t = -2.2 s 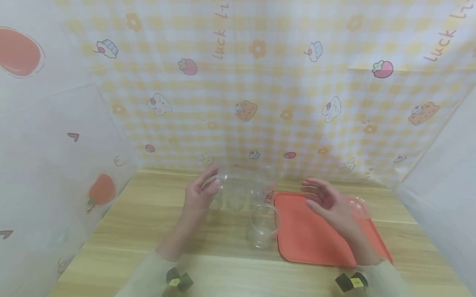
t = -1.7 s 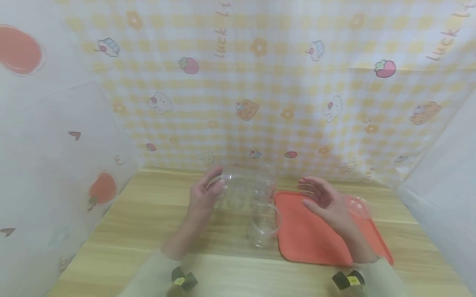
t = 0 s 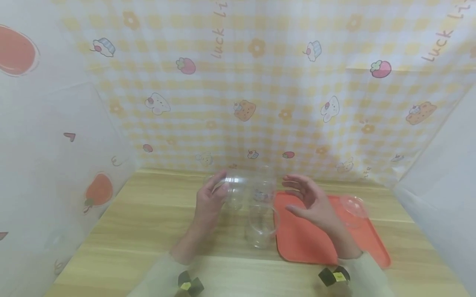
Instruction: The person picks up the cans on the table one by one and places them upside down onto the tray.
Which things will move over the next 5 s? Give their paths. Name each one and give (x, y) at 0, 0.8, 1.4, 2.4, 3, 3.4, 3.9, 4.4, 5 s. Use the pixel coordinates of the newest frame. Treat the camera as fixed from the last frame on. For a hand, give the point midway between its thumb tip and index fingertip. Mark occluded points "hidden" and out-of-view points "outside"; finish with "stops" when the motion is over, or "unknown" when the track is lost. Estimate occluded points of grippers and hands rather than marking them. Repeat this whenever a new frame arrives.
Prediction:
tall clear plastic can: (250, 186) (254, 188) (257, 188) (267, 186) (275, 184) (284, 185) (299, 185) (305, 185) (312, 187)
left hand: (224, 178) (227, 180) (229, 182) (242, 199) (262, 215) (269, 217) stops
right hand: (285, 193) (278, 192) (276, 191) (286, 189) (296, 187) (304, 187) (318, 187) (324, 189) (331, 191)

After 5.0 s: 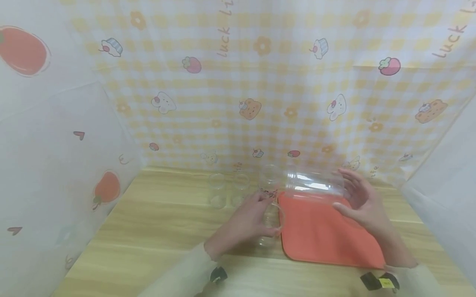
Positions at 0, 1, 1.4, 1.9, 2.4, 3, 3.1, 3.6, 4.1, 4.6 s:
tall clear plastic can: (318, 186) (329, 188) (335, 190) (341, 192) (350, 194) (355, 196) (357, 197) (364, 201) (368, 208) (375, 219)
right hand: (338, 190) (349, 192) (355, 194) (364, 195) (374, 200) (381, 200) (384, 201) (391, 205) (391, 207) (388, 214)

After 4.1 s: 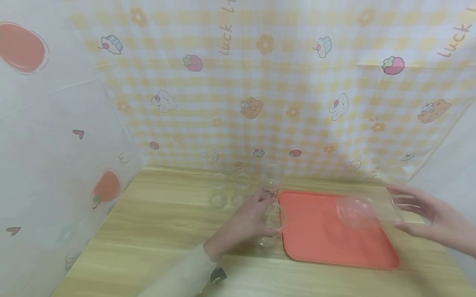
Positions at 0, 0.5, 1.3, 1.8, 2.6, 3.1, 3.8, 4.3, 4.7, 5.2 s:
tall clear plastic can: (370, 209) (377, 219) (382, 234) stops
right hand: (394, 207) (391, 215) (381, 228) (379, 228) (382, 216) (384, 210) (385, 208) (379, 209) stops

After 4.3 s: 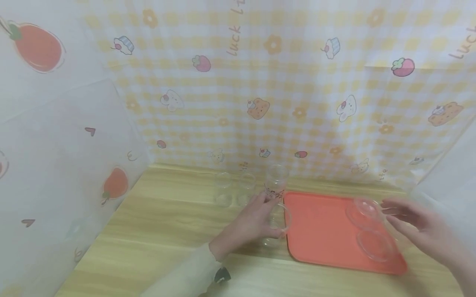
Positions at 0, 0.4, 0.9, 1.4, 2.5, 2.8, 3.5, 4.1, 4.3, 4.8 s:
shorter clear plastic can: (274, 226) (274, 226) (271, 226) (268, 224) (262, 212) (260, 209) (261, 207) (264, 206) (266, 205) (269, 204)
left hand: (283, 215) (284, 215) (278, 217) (272, 216) (260, 204) (257, 202) (253, 198) (252, 196) stops
right hand: (386, 213) (386, 214) (387, 214) (387, 214) (376, 211) (374, 209) (367, 206) (361, 202) (358, 201) (351, 198)

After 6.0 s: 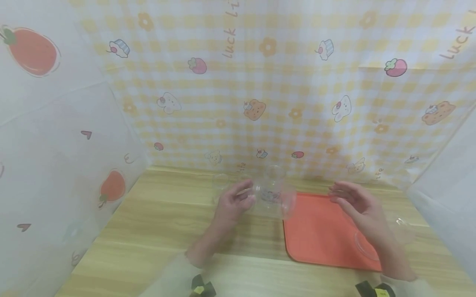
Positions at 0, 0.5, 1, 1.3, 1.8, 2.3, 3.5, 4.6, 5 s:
shorter clear plastic can: (274, 200) (276, 198) (280, 197) (281, 197) (283, 196) (283, 196) (288, 198) (292, 199) (295, 201)
left hand: (250, 190) (254, 188) (258, 188) (259, 188) (261, 189) (261, 189) (265, 189) (256, 196) (252, 200)
right hand: (336, 194) (331, 192) (324, 191) (320, 192) (314, 193) (306, 196) (300, 200) (304, 201) (307, 202)

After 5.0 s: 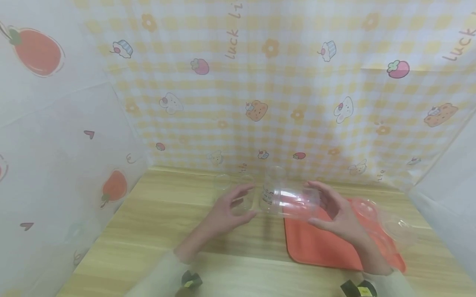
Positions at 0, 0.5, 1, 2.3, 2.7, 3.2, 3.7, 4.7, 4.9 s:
shorter clear plastic can: (297, 202) (301, 203) (309, 205) (321, 206) (326, 206) (333, 206) (337, 206) (344, 204) (345, 205)
left hand: (253, 200) (241, 201) (228, 194) (215, 184) (216, 183) (221, 178) (224, 177) (227, 180) (227, 181)
right hand: (309, 203) (312, 204) (319, 206) (334, 207) (339, 207) (347, 207) (351, 209) (358, 206) (359, 204)

